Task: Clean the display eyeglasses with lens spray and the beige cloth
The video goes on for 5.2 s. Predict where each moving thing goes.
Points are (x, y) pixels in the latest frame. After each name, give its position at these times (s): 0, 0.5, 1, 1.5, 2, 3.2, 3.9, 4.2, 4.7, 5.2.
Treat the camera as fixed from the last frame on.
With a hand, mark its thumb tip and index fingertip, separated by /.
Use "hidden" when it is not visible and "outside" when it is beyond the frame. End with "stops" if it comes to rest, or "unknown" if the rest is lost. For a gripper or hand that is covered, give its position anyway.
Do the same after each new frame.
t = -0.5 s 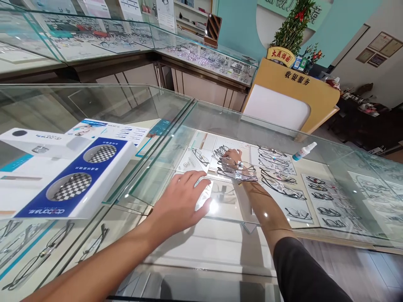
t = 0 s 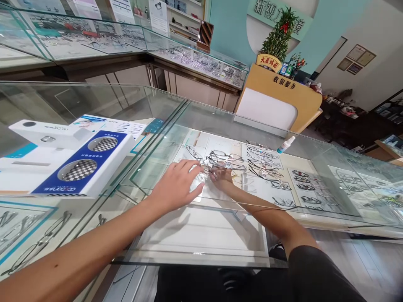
bunch of dark-framed eyeglasses: (215, 170) (216, 236) (223, 137) (222, 139) (223, 142) (228, 143) stops
thin dark-framed eyeglasses: (193, 153) (193, 153) (193, 153) (193, 153) (193, 153) (193, 153) (193, 153) (187, 153) (187, 175) (204, 250)
left hand: (201, 182)/(202, 173) (202, 182)/(203, 173) (203, 182)/(203, 174) (202, 181)/(203, 173) (202, 182)/(203, 174) (189, 169)/(189, 159) (184, 164)/(178, 149) (184, 165)/(181, 150) (176, 159)/(179, 150) (171, 159)/(179, 156)
right hand: (207, 177)/(207, 174) (223, 255)/(229, 252) (228, 148)/(230, 150) (226, 149)/(227, 149) (228, 149)/(228, 150) (212, 226)/(209, 230) (189, 159)/(192, 156) (189, 156)/(191, 155) (189, 189)/(189, 180) (211, 275)/(203, 251)

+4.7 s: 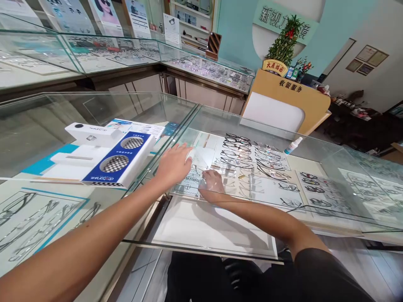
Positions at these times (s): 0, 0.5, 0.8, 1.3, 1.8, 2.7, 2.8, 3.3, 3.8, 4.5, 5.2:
small white lens spray bottle: (293, 146) (293, 146) (293, 146) (293, 146) (293, 146) (293, 146) (293, 146) (292, 143) (275, 157) (271, 140) (272, 139)
thin dark-framed eyeglasses: (199, 172) (219, 234) (214, 150) (199, 142) (210, 142) stops
metal-rimmed eyeglasses with black temples and tag: hidden hidden hidden hidden hidden hidden hidden hidden hidden (284, 150) (290, 138)
left hand: (190, 157)/(192, 150) (187, 157)/(193, 154) (185, 156)/(188, 145) (186, 156)/(190, 148) (192, 156)/(191, 151) (291, 153)/(285, 147) (298, 149)/(293, 139) (300, 146)/(294, 142) (280, 165)/(275, 166) (285, 153)/(275, 153) (293, 139)/(282, 142)
right hand: (201, 186)/(200, 177) (226, 256)/(217, 237) (214, 154)/(214, 157) (194, 140)/(204, 149) (255, 138)/(247, 133) (313, 138)/(305, 141) (313, 137)/(304, 142) (311, 134)/(305, 145) (305, 136)/(302, 151) unknown

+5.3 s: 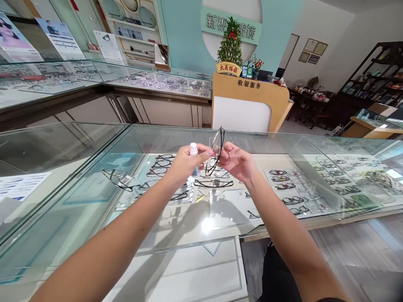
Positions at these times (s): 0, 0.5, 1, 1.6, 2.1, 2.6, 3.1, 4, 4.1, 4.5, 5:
right hand: (229, 157)/(231, 152) (223, 160)/(229, 153) (223, 160)/(230, 154) (224, 154)/(227, 155) (227, 158)/(229, 158) (227, 159)/(229, 160) (226, 160)/(228, 161) (226, 161)/(228, 161) (226, 161)/(228, 161) (225, 160)/(226, 158) (216, 156)/(222, 159)

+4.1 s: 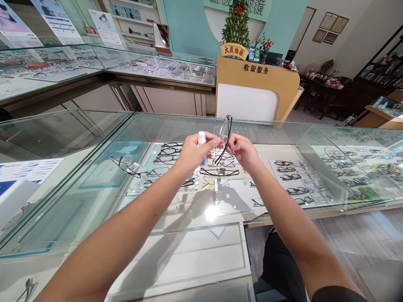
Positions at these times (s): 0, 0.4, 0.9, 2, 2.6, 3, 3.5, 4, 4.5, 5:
small white lens spray bottle: (202, 146) (202, 146) (200, 144) (191, 139) (198, 142) (202, 144) (198, 145) (184, 137) (187, 137) (194, 139)
metal-rimmed eyeglasses with black temples and tag: (224, 140) (224, 139) (222, 137) (214, 129) (221, 137) (224, 142) (220, 138) (201, 124) (204, 125) (215, 128)
left hand: (226, 138)/(220, 144) (226, 138)/(219, 144) (222, 136)/(217, 140) (211, 128)/(205, 132) (220, 136)/(214, 141) (224, 141)/(219, 147) (219, 136)/(215, 141) (201, 123)/(198, 127) (203, 125)/(201, 130) (213, 132)/(210, 137)
right hand: (232, 149)/(235, 149) (231, 148)/(233, 146) (222, 143)/(228, 147) (236, 135)/(235, 135) (248, 121)/(243, 124) (226, 136)/(229, 134) (234, 138)/(233, 125) (232, 137)/(234, 138) (231, 138)/(229, 139) (230, 139)/(230, 127)

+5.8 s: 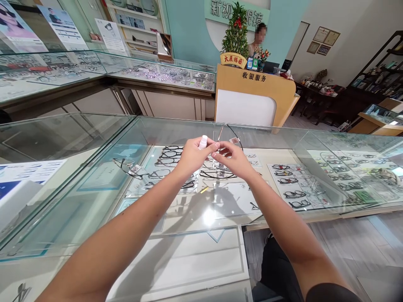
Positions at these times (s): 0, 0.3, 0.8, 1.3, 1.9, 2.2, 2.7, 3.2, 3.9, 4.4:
small white lens spray bottle: (202, 147) (202, 147) (199, 145) (204, 137) (208, 140) (199, 144) (203, 140) (209, 141) (199, 142) (203, 144)
metal-rimmed eyeglasses with black temples and tag: (224, 141) (224, 139) (236, 135) (240, 133) (241, 134) (240, 133) (240, 134) (241, 134) (226, 137) (220, 140)
left hand: (224, 144)/(217, 150) (223, 143)/(218, 149) (208, 146)/(203, 138) (214, 132)/(205, 125) (214, 129)/(213, 135) (195, 114)/(203, 146) (208, 122)/(207, 149) (209, 127)/(215, 138) (202, 121)/(206, 149) (208, 128)/(210, 150)
right hand: (209, 155)/(211, 151) (211, 151)/(207, 142) (220, 141)/(216, 139) (230, 134)/(223, 137) (232, 133)/(225, 138) (231, 133)/(224, 139) (230, 134)/(223, 140) (231, 133)/(225, 140) (223, 141)/(218, 155) (218, 146)/(213, 162)

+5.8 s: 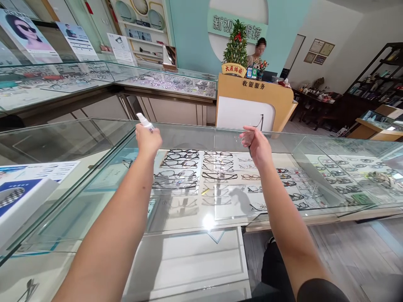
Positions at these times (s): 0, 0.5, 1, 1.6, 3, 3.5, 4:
small white lens spray bottle: (145, 124) hidden hidden (151, 137) stops
metal-rimmed eyeglasses with black temples and tag: (253, 134) (251, 134) (247, 136) (233, 139) (219, 135) (212, 135) hidden
right hand: (254, 128)/(244, 130) (250, 127)/(239, 132) (245, 130)/(236, 134) (233, 137)/(221, 145) (359, 165)/(361, 166) (360, 173)/(370, 175) (371, 168)/(385, 166)

